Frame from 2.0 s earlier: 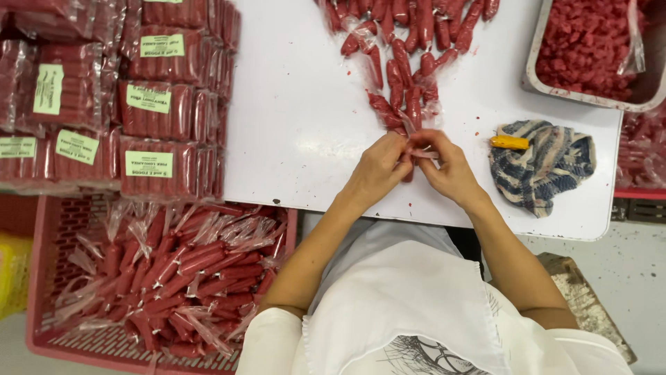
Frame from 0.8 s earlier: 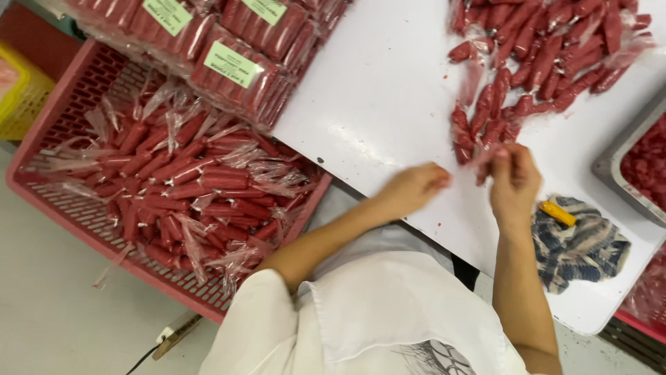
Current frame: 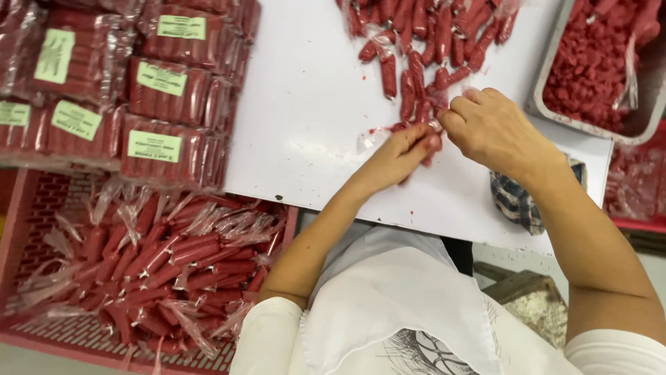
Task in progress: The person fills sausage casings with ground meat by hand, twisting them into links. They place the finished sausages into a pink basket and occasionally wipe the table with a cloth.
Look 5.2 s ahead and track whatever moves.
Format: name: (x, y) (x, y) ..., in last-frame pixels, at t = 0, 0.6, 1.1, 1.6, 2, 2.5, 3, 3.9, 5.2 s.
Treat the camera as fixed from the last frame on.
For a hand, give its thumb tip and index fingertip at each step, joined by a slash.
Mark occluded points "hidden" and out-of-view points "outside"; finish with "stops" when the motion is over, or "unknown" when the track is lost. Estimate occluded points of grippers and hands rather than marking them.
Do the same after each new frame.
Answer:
red sausage in clear casing: (425, 148) (415, 155) (402, 205) (442, 162) (410, 170) (400, 179) (416, 187) (423, 163) hidden
red sausage in clear casing: (407, 94) (407, 94) (407, 94) (407, 94) (407, 94) (407, 94) (407, 94) (407, 94) (439, 202)
left hand: (435, 141)/(443, 144) (418, 149)/(423, 151) (423, 182)/(417, 192) (447, 154)/(452, 167) (410, 177)/(413, 179) (403, 163)/(402, 154) (420, 166)/(418, 165) (426, 164)/(425, 156) (469, 178)/(465, 198)
right hand: (450, 117)/(460, 124) (429, 157)/(424, 130) (444, 179)/(451, 165) (599, 100)/(590, 70) (441, 165)/(434, 156) (413, 165)/(410, 167) (427, 168)/(425, 159) (434, 155)/(431, 157) (487, 133)/(490, 146)

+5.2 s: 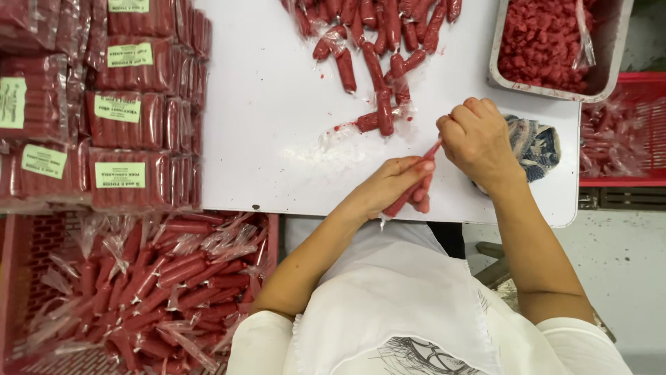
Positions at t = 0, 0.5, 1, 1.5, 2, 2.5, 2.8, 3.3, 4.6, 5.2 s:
red sausage in clear casing: (407, 192) (365, 123) (433, 164) (410, 136) (331, 139) (434, 117) (435, 122) (398, 158) (383, 176) (375, 162)
small yellow cutter: (480, 137) (480, 137) (480, 137) (480, 137) (480, 137) (467, 137) (470, 135) (486, 135) stops
blue and white checked cloth: (529, 149) (529, 149) (529, 149) (529, 149) (529, 149) (529, 147) (527, 146) (509, 155) stops
left hand: (432, 164)/(432, 184) (358, 140)/(364, 140) (460, 129)/(448, 140) (414, 99)/(418, 112) (318, 113)/(327, 109) (429, 85)/(438, 82) (437, 88)/(447, 88) (397, 165)/(401, 165) (383, 157)/(380, 157) (366, 154)/(371, 157)
right hand: (444, 116)/(449, 128) (370, 137)/(371, 128) (487, 105)/(495, 101) (523, 61)/(509, 50) (495, 119)/(494, 110) (466, 145)/(466, 129) (468, 143)/(469, 128) (422, 160)/(415, 152) (392, 155)/(389, 142) (378, 152)/(374, 149)

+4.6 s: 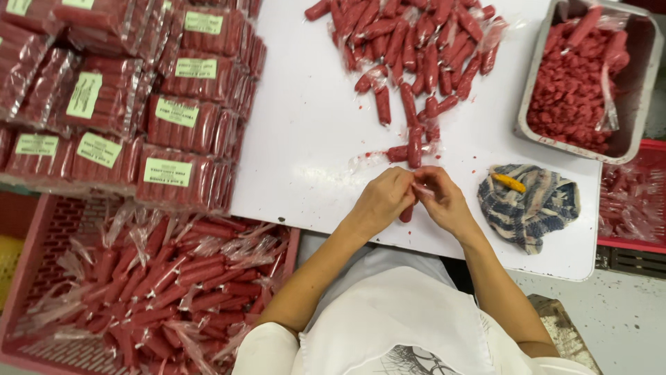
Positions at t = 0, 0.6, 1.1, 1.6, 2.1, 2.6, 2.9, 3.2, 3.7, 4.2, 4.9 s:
red sausage in clear casing: (407, 206) (400, 192) (435, 185) hidden hidden hidden hidden hidden hidden hidden hidden
red sausage in clear casing: (432, 118) (432, 118) (432, 118) (437, 139) (442, 162) (403, 198) (337, 170) (414, 224) (399, 197) (411, 202) (388, 203)
left hand: (411, 188)/(409, 188) (395, 184)/(400, 187) (435, 186)/(436, 184) (291, 230)/(259, 211) (446, 162)/(439, 167) (413, 172)/(422, 182) (364, 172)/(364, 173) (394, 207)/(394, 201) (402, 178)/(402, 169) (413, 186)/(409, 184) (388, 182)/(390, 185)
right hand: (419, 188)/(417, 175) (405, 183)/(402, 180) (453, 165)/(450, 168) (454, 123)/(450, 110) (470, 153)/(450, 132) (434, 137)/(432, 135) (392, 183)/(379, 166) (410, 199)/(400, 196) (421, 186)/(407, 182) (418, 185)/(414, 175) (396, 184)/(393, 179)

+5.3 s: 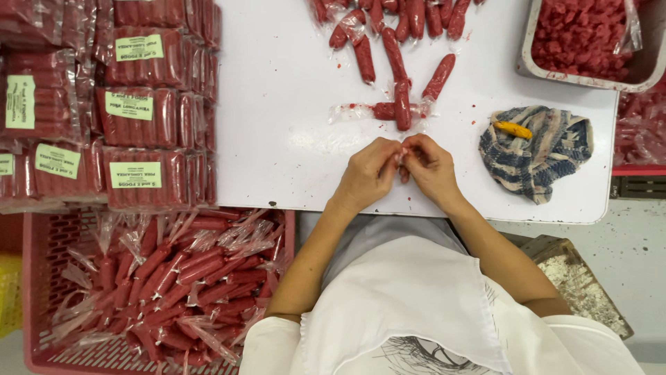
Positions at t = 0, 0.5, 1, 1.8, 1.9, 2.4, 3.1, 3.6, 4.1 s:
red sausage in clear casing: (404, 170) (438, 163) hidden hidden hidden hidden hidden hidden hidden
red sausage in clear casing: (438, 77) (438, 77) (437, 78) (391, 176) (383, 174) (436, 174) (432, 183) (362, 145) (414, 176)
left hand: (396, 154)/(402, 155) (439, 164)/(441, 162) (233, 224)/(217, 223) (399, 146)/(413, 144) (384, 154)/(401, 154) (437, 159)/(443, 173) (436, 159)/(433, 174) (377, 157)/(379, 158) (414, 188)/(415, 179)
right hand: (403, 151)/(401, 148) (471, 125)/(474, 131) (426, 104)/(429, 105) (416, 160)/(395, 142) (393, 163)/(379, 142) (458, 169)/(468, 152) (602, 40)/(607, 37) (414, 143)/(407, 137) (434, 164)/(429, 157)

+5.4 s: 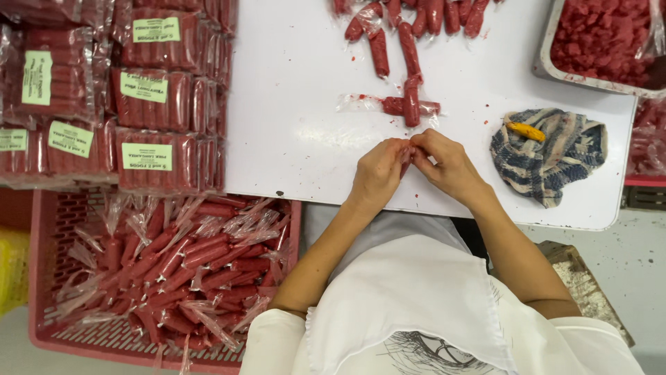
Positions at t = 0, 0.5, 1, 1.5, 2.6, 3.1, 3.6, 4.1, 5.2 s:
red sausage in clear casing: (407, 156) (444, 150) (422, 157) (410, 199) hidden hidden hidden hidden hidden
red sausage in clear casing: (411, 102) (411, 102) (411, 102) (411, 102) (413, 113) (432, 107) (390, 173) (448, 123) (393, 151)
clear casing scrap with lump of meat: (657, 26) (657, 26) (657, 26) (657, 26) outside hidden hidden hidden hidden
left hand: (406, 150)/(408, 151) (447, 151)/(442, 146) (421, 153)/(421, 152) (419, 189)/(426, 193) (423, 96)/(403, 93) (437, 97)/(429, 74) (406, 146)/(411, 165) (441, 122)/(448, 125) (393, 123)/(405, 132)
right hand: (411, 150)/(406, 145) (461, 135)/(455, 135) (433, 166)/(438, 162) (451, 156)/(443, 153) outside (529, 63)/outside (424, 85)/(411, 83) (448, 124)/(455, 104) (558, 63)/(579, 47)

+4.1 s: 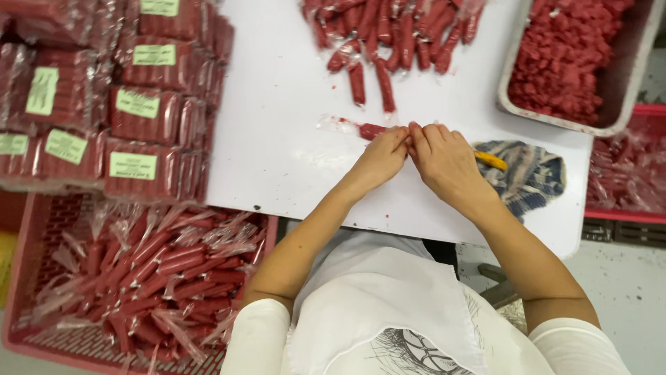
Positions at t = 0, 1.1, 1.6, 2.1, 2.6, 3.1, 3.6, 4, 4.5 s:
red sausage in clear casing: (410, 146) (359, 169) (384, 175) (379, 186) (383, 187) (371, 188) (387, 176) (381, 174) hidden
red sausage in clear casing: (384, 85) (384, 85) (384, 85) (384, 85) (384, 85) (384, 85) (384, 85) (384, 85) (364, 119)
left hand: (405, 145)/(413, 149) (362, 144)/(372, 152) (379, 182)/(385, 186) (382, 168)/(381, 159) (387, 168)/(383, 170) (370, 165)/(371, 169) (389, 169)/(383, 170) (387, 173)/(390, 169) (282, 174)/(276, 161)
right hand: (410, 147)/(415, 129) (506, 97)/(526, 85) (414, 165)/(408, 159) (398, 173)/(391, 176) (391, 168)/(390, 159) (384, 165)/(374, 160) (396, 155)/(392, 160) (421, 123)/(416, 130) (373, 131)/(374, 121)

